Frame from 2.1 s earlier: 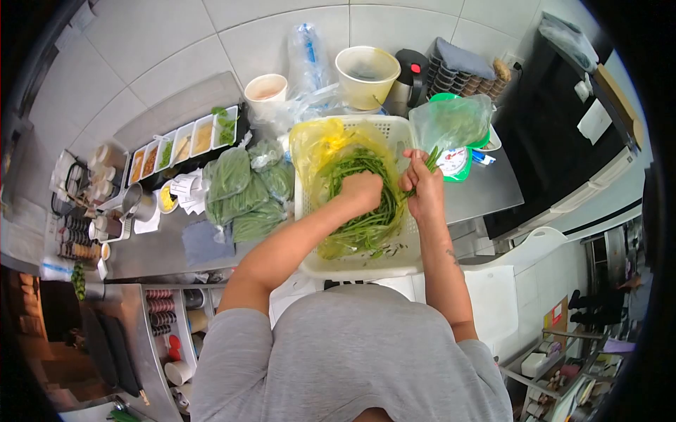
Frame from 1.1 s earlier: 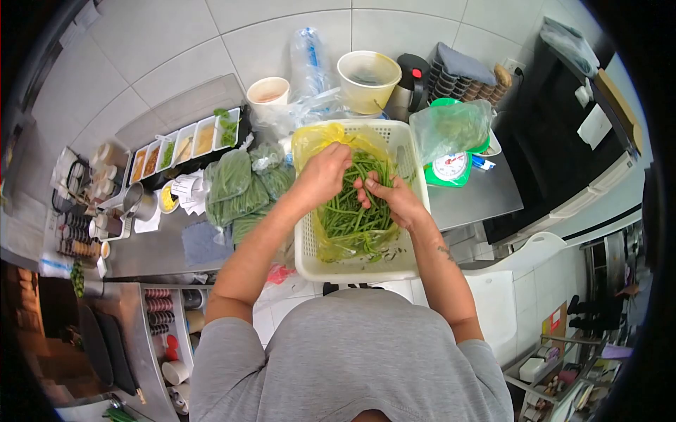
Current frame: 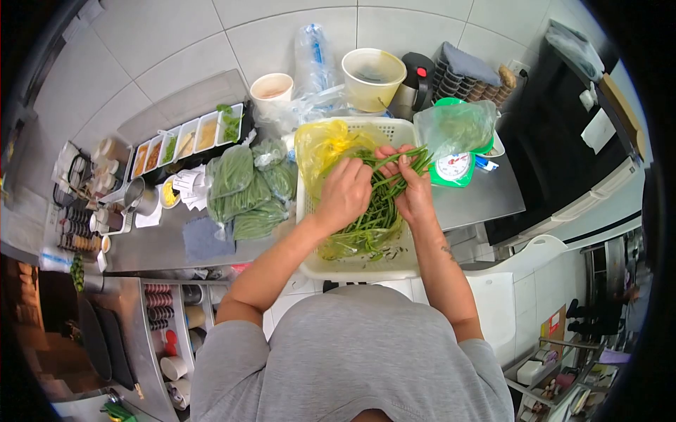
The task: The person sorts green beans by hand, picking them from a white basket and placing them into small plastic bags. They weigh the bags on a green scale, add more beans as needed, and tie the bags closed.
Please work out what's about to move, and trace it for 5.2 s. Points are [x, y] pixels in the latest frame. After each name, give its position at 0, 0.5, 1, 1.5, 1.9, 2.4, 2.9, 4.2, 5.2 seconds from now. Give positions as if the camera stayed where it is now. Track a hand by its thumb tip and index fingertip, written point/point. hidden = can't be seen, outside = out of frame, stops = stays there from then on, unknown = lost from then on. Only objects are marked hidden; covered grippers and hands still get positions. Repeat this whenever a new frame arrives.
bunch of green beans: [407, 173] [411, 174] [379, 180] [403, 176] [397, 181] [379, 181] [405, 177] [374, 187] [410, 177]
left hand: [368, 181]/[368, 181] [372, 191]/[356, 191] [365, 167]/[365, 169] [366, 186]/[365, 184] [365, 181]/[354, 183] [360, 174]/[362, 172] [359, 182]/[355, 181] [350, 179]/[353, 175] [357, 213]/[368, 210]
right hand: [401, 157]/[400, 149] [406, 153]/[405, 151] [367, 181]/[364, 180] [395, 160]/[392, 162] [386, 167]/[380, 171] [372, 180]/[375, 168] [395, 163]/[388, 164] [356, 187]/[356, 182] [407, 155]/[405, 158]

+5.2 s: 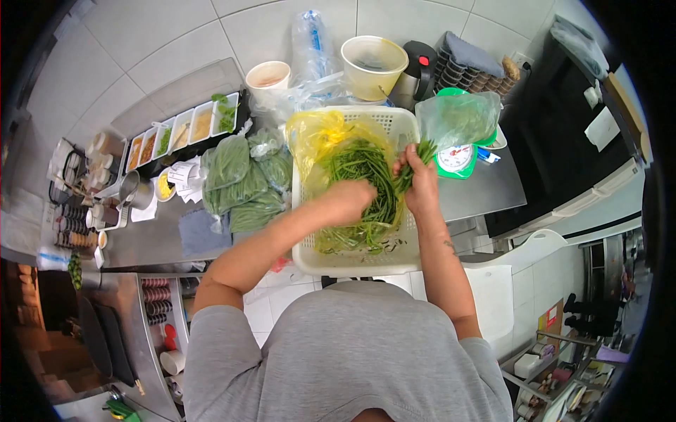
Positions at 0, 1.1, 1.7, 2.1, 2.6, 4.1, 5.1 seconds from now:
bunch of green beans: [412, 169] [398, 172] [400, 172] [367, 178] [372, 182] [405, 170] [377, 170]
left hand: [356, 204]/[367, 201] [360, 169]/[355, 174] [341, 171]/[341, 168] [342, 171]/[344, 168] [343, 147]/[338, 146] [337, 157]/[329, 159] [344, 154]/[343, 148]
right hand: [409, 146]/[407, 149] [381, 157]/[378, 157] [385, 160]/[382, 161] [359, 186]/[357, 167] [355, 181]/[353, 182] [402, 147]/[395, 153] [361, 177]/[363, 172]

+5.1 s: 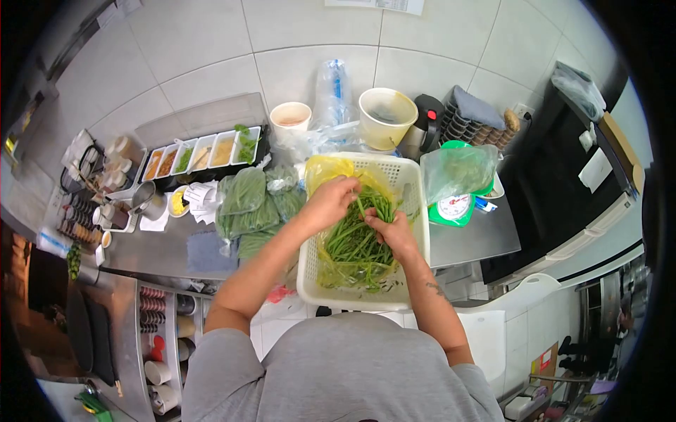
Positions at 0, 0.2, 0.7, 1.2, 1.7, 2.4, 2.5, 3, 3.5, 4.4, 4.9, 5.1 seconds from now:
bunch of green beans: [381, 214] [379, 215] [399, 218] [395, 221] [387, 220] [395, 219] [394, 219] [383, 223] [396, 221] [389, 221] [411, 222] [404, 225]
left hand: [354, 197]/[353, 192] [353, 196]/[355, 192] [358, 199]/[358, 203] [348, 191]/[347, 194] [345, 227]/[341, 225] [357, 189]/[364, 179] [352, 198]/[362, 192] [359, 206]/[360, 209] [348, 235]/[341, 229] [373, 213]/[370, 213] [385, 236]/[380, 237] [376, 227]/[370, 231]
right hand: [367, 219]/[369, 215] [364, 218]/[366, 216] [388, 201]/[384, 200] [387, 204]/[385, 202] [372, 212]/[370, 215] [380, 211]/[375, 210] [380, 211]/[376, 210] [367, 223]/[368, 222] [380, 214]/[379, 218] [373, 222]/[372, 215] [409, 202]/[404, 204] [394, 213]/[391, 215]

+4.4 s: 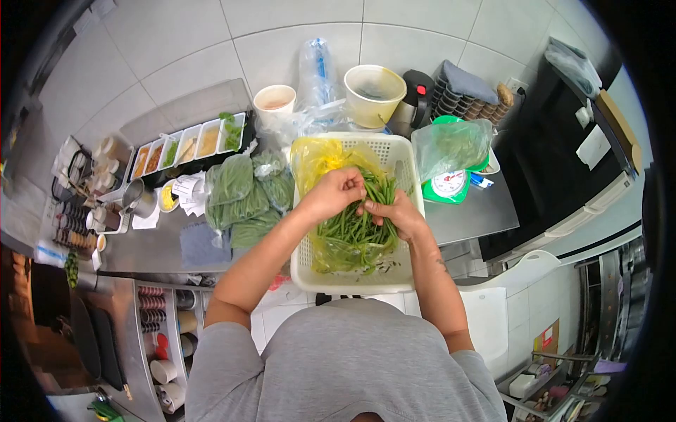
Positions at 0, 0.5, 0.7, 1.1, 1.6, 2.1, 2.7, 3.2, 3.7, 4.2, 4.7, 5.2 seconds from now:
bunch of green beans: [381, 200] [404, 201] [397, 204] [378, 198] [378, 198] [408, 209] [403, 202] [387, 202] [401, 212] [396, 210] [376, 204] [412, 208]
left hand: [364, 193]/[361, 194] [378, 216]/[373, 218] [369, 207]/[362, 212] [343, 203]/[340, 197] [365, 173]/[353, 172] [372, 220]/[365, 222] [365, 195]/[377, 190] [366, 207]/[366, 203] [362, 186]/[364, 187] [352, 208]/[350, 211] [354, 196]/[350, 194] [353, 202]/[353, 201]
right hand: [364, 202]/[363, 195] [401, 180]/[396, 182] [385, 192]/[383, 195] [369, 205]/[374, 198] [356, 194]/[357, 189] [403, 192]/[401, 192] [388, 201]/[391, 200] [377, 209]/[378, 205] [396, 195]/[392, 194] [378, 205]/[379, 201] [361, 210]/[364, 202] [403, 189]/[398, 191]

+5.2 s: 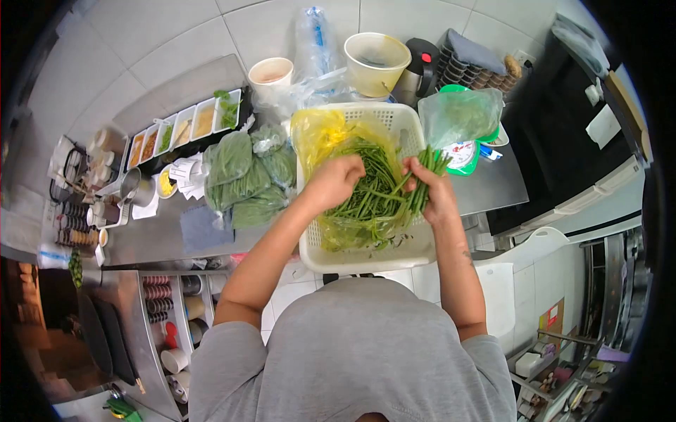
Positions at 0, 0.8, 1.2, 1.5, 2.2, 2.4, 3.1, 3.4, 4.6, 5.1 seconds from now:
bunch of green beans: [423, 179] [432, 179] [399, 179] [417, 172] [419, 178] [385, 180] [432, 181] [427, 178] [385, 184] [411, 185]
left hand: [359, 174]/[359, 173] [362, 211]/[361, 203] [372, 154]/[377, 157] [376, 191]/[373, 199] [353, 200]/[346, 196] [363, 181]/[358, 175] [378, 189]/[375, 193] [363, 202]/[352, 202] [369, 150]/[372, 153] [358, 173]/[353, 170]
right hand: [413, 159]/[406, 162] [418, 165]/[417, 165] [378, 171]/[378, 166] [413, 154]/[407, 156] [408, 164]/[402, 167] [371, 184]/[370, 174] [435, 161]/[427, 159] [422, 157]/[417, 159] [369, 185]/[370, 180] [392, 182]/[392, 176]

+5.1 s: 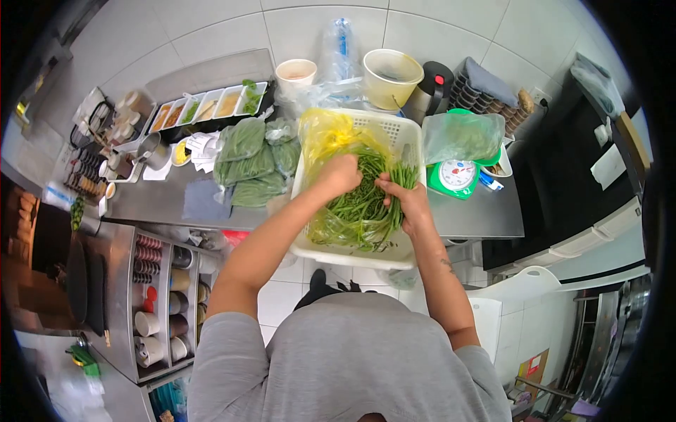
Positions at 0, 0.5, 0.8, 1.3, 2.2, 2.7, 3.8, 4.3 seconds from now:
bunch of green beans: [400, 190] [398, 180] [405, 178] [388, 188] [409, 177] [405, 178] [374, 180] [394, 186]
left hand: [356, 174]/[351, 171] [365, 182]/[359, 188] [366, 192]/[361, 199] [328, 211]/[332, 206] [361, 199]/[359, 207] [356, 174]/[351, 167] [360, 171]/[349, 171] [346, 163]/[350, 154]
right hand: [383, 183]/[384, 178] [382, 174]/[385, 167] [397, 162]/[395, 159] [369, 179]/[375, 175] [403, 161]/[405, 158] [397, 163]/[400, 161] [358, 180]/[360, 174] [378, 186]/[377, 176]

